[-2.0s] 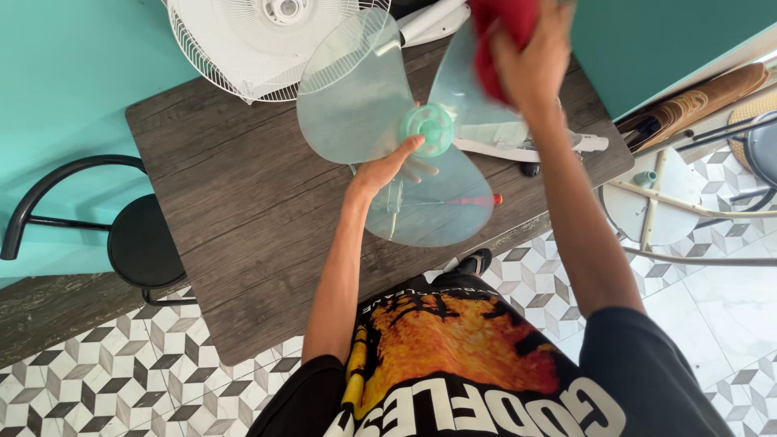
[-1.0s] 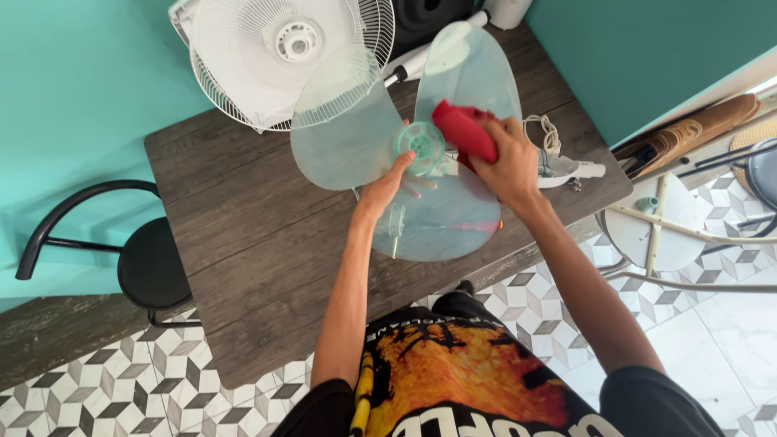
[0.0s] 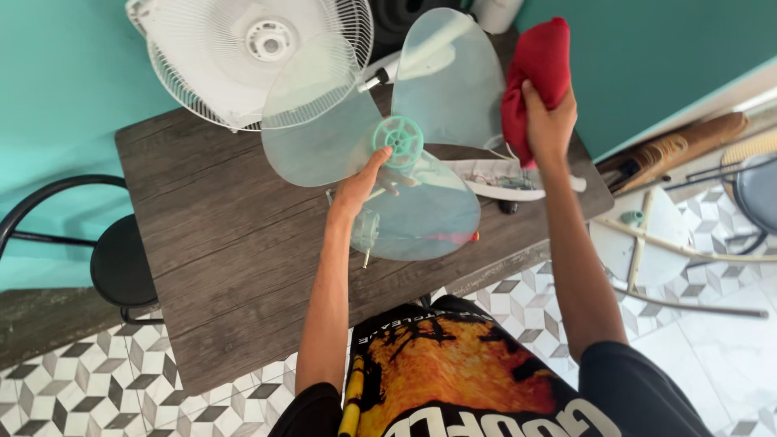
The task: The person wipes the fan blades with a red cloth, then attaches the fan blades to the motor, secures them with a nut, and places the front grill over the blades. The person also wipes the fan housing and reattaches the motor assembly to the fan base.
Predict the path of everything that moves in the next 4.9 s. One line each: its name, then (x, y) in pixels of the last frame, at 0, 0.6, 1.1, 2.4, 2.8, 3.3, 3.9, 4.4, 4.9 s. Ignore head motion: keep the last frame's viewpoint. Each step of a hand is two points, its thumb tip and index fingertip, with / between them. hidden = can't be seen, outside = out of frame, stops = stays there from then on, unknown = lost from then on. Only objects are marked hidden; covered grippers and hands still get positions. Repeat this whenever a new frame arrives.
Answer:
translucent green fan blades: (397, 142) (416, 112) (449, 62) (457, 98) (478, 112) (494, 86) (495, 116) (506, 117) (501, 127)
red cloth: (535, 79) (534, 95) (447, 137) (478, 88) (479, 111) (440, 122) (413, 140) (429, 73) (459, 61)
left hand: (386, 151)/(392, 156) (390, 121)/(401, 143) (364, 38)/(412, 51) (365, 147)/(410, 111) (326, 97)/(359, 68) (372, 102)/(398, 77) (393, 118)/(416, 90) (380, 112)/(425, 99) (375, 106)/(416, 86)
right hand: (528, 85)/(537, 76) (535, 92)/(533, 93) (456, 162)/(436, 131) (453, 106)/(492, 75) (474, 142)/(488, 83) (448, 143)/(449, 97) (404, 178)/(422, 126) (410, 106)/(437, 70) (448, 89)/(477, 59)

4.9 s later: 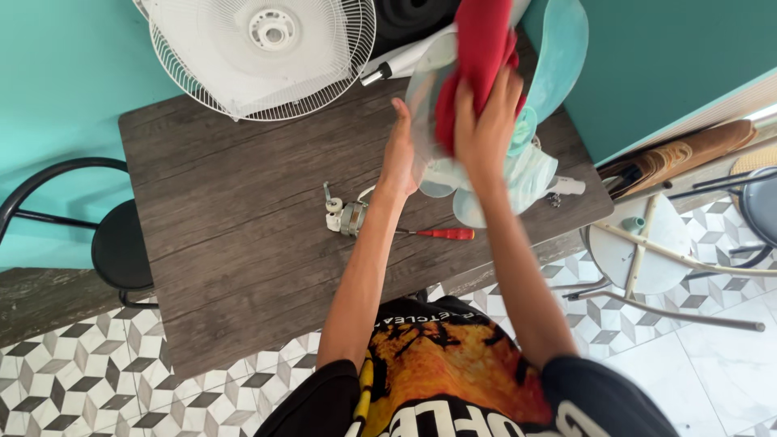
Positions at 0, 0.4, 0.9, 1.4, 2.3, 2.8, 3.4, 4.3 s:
translucent green fan blades: (514, 127) (510, 139) (494, 130) (476, 133) (424, 65) (399, 86) (417, 70) (404, 68)
red cloth: (478, 61) (456, 49) (485, 33) (484, 52) (502, 115) (544, 108) (473, 99) (455, 146)
left hand: (394, 98)/(433, 83) (421, 97)/(451, 90) (429, 89)/(456, 82) (442, 97)/(461, 86) (442, 103)/(418, 99) (400, 91)/(408, 93) (412, 81)/(420, 83) (404, 79)/(431, 93)
right hand: (466, 86)/(495, 60) (446, 70)/(463, 40) (487, 33)/(503, 11) (480, 65)/(495, 40) (501, 118)/(499, 106) (510, 114)/(531, 106) (445, 130)/(467, 99) (414, 191)/(428, 154)

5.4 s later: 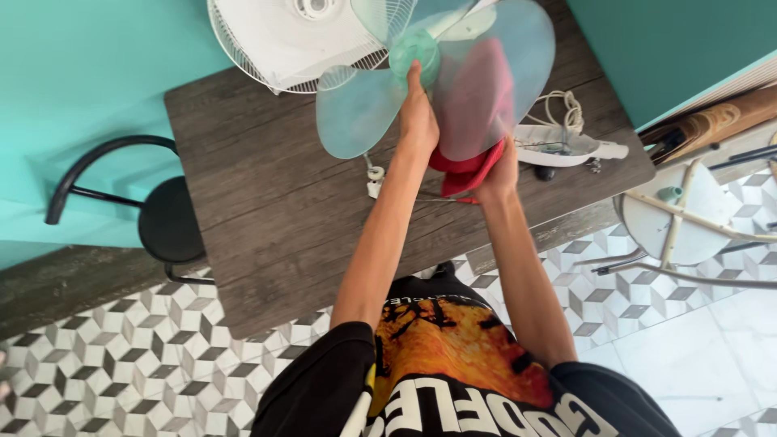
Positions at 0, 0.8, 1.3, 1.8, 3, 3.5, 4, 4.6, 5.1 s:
translucent green fan blades: (414, 57) (392, 60) (425, 64) (444, 106) (499, 64) (494, 59) (498, 61) (497, 53) (501, 34)
red cloth: (474, 121) (461, 105) (465, 107) (457, 99) (530, 22) (535, 20) (514, 41) (519, 42) (550, 51)
left hand: (409, 62)/(420, 64) (390, 66)/(414, 65) (406, 77)/(432, 75) (434, 114)/(439, 112) (489, 53)/(486, 49) (492, 64)/(481, 44) (500, 58)/(491, 38) (496, 51)/(487, 30) (497, 26)/(492, 25)
right hand: (510, 118)/(494, 100) (495, 105)/(474, 89) (451, 131)/(459, 113) (457, 124)/(471, 94) (533, 48)/(547, 4) (540, 38)/(553, 1) (519, 78)/(528, 42) (502, 65)/(515, 15) (520, 80)/(522, 33)

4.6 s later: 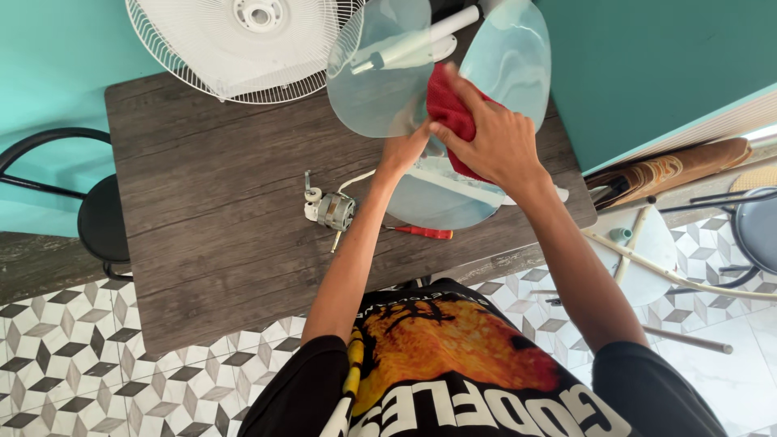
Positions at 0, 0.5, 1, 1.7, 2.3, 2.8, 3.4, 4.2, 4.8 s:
translucent green fan blades: (439, 112) (444, 95) (446, 98) (436, 103) (426, 100) (430, 77) (442, 36) (435, 22) (439, 51)
red cloth: (453, 112) (482, 126) (462, 130) (452, 138) (439, 140) (482, 97) (461, 41) (467, 78) (461, 82)
left hand: (437, 111)/(433, 88) (438, 89)/(437, 84) (439, 92)/(437, 89) (431, 96)/(427, 85) (421, 99)/(415, 92) (421, 65)/(421, 65) (423, 31)/(435, 37) (417, 19)/(420, 14) (436, 60)/(435, 43)
right hand: (435, 132)/(452, 85) (453, 147)/(456, 104) (448, 148)/(453, 101) (445, 156)/(445, 106) (431, 132)/(440, 106) (474, 78)/(482, 54) (440, 60)/(454, 18) (453, 73)/(472, 47) (458, 44)/(467, 29)

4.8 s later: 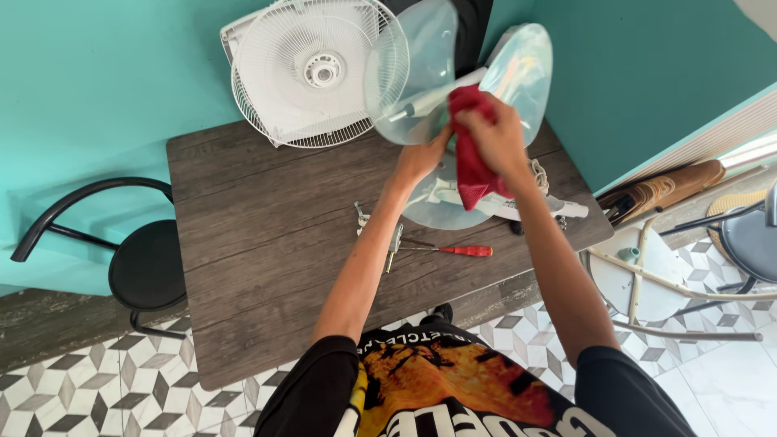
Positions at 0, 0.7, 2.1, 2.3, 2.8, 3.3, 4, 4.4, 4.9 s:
translucent green fan blades: (452, 119) (455, 162) (439, 160) (436, 156) (435, 150) (423, 135) (429, 105) (486, 128) (504, 113)
red cloth: (475, 143) (537, 91) (513, 96) (498, 99) (518, 91) (533, 87) (510, 181) (543, 206) (523, 176)
left hand: (450, 127)/(447, 113) (450, 154)/(450, 144) (429, 161)/(426, 159) (429, 154)/(427, 141) (423, 147)/(425, 144) (407, 130)/(412, 136) (414, 111)/(425, 115) (474, 131)/(474, 146) (487, 121)/(500, 138)
right hand: (469, 113)/(476, 101) (534, 49)/(562, 26) (500, 62)/(522, 35) (464, 105)/(484, 67) (484, 89)/(508, 60) (507, 80)/(535, 51) (525, 149)/(516, 143) (541, 194)/(548, 166) (473, 208)/(486, 165)

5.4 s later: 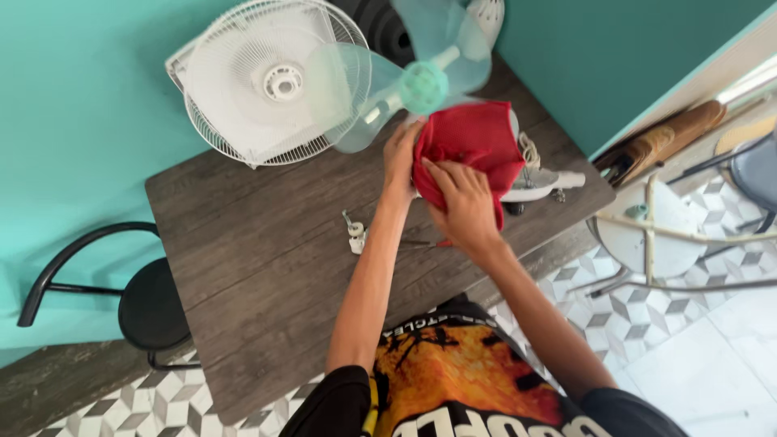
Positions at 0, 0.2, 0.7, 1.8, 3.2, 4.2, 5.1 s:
red cloth: (470, 148) (515, 105) (498, 120) (437, 100) (436, 146) (444, 130) (457, 140)
left hand: (416, 111)/(424, 106) (409, 116)/(408, 112) (406, 99)/(414, 103) (407, 91)/(401, 94) (408, 102)/(409, 103) (395, 84)/(404, 96) (414, 83)/(414, 96)
right hand: (434, 184)/(429, 146) (485, 122)/(500, 89) (483, 138)/(502, 104) (427, 107)/(435, 86) (425, 133)/(423, 95) (431, 142)/(429, 101) (453, 136)/(451, 103)

